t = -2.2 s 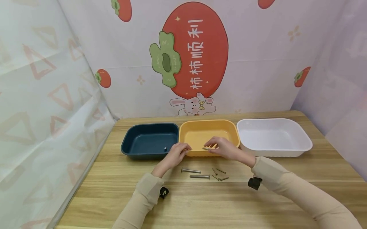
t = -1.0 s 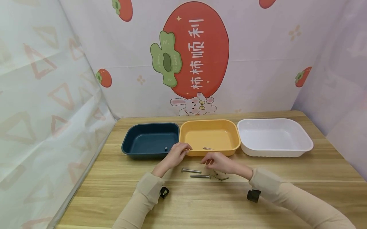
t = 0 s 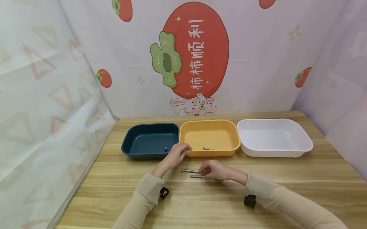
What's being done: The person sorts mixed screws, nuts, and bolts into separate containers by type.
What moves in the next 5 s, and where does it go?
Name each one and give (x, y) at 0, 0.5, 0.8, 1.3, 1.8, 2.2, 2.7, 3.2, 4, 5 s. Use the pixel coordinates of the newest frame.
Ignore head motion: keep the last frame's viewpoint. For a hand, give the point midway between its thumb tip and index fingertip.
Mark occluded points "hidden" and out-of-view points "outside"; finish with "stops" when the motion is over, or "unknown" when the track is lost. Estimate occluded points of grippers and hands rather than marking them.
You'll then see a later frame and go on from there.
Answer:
long silver bolt: (200, 177) (200, 177) (200, 177) (200, 177) (200, 172) (201, 168) (205, 159) (209, 151) (211, 142) (212, 145)
right hand: (202, 177) (202, 179) (202, 179) (202, 178) (202, 174) (205, 169) (208, 161) (212, 152) (213, 144) (213, 138)

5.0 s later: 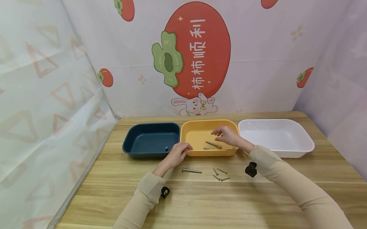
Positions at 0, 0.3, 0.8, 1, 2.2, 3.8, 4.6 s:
right hand: (214, 137) (214, 139) (212, 142) (211, 144) (201, 161) (196, 172) (196, 172)

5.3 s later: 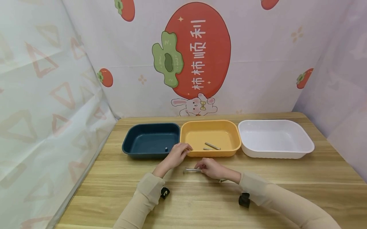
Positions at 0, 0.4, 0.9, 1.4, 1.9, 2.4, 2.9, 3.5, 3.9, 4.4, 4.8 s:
long silver bolt: (194, 170) (198, 168) (202, 163) (205, 154) (209, 145) (212, 138) (213, 136) (227, 138) stops
left hand: (191, 152) (191, 152) (191, 152) (191, 152) (191, 152) (191, 152) (191, 152) (191, 152) (192, 151) (202, 156) (212, 164)
right hand: (198, 171) (202, 169) (207, 164) (210, 156) (214, 147) (217, 140) (218, 137) (218, 135) (225, 136) (238, 139) (248, 144)

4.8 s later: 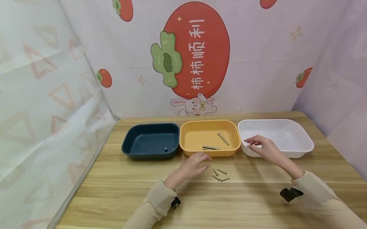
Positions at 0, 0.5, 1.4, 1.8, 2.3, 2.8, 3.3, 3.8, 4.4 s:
small brass screw: (216, 172) (216, 172) (216, 172) (216, 172) (216, 173) (217, 173) (222, 170) (231, 165) (243, 154)
left hand: (211, 164) (215, 172) (216, 173) (216, 174) (216, 175) (217, 175) (221, 171) (231, 167) (244, 156)
right hand: (248, 144) (262, 148) (281, 152) stops

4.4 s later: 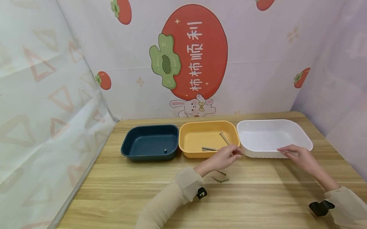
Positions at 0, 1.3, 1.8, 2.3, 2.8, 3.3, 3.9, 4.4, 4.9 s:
small brass screw: (241, 155) (255, 141) (255, 142) (260, 149) stops
left hand: (243, 157) (256, 143) (256, 143) (253, 146) (250, 154) (243, 159) (232, 165) (227, 169) (224, 172)

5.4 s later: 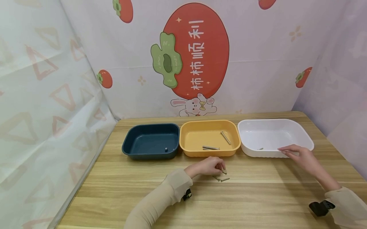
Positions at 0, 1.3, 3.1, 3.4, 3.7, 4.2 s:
small brass screw: (224, 172) (224, 172) (247, 159) (251, 155) (254, 151) (254, 146)
left hand: (224, 172) (225, 173) (249, 160) (252, 157) (254, 153) (255, 148)

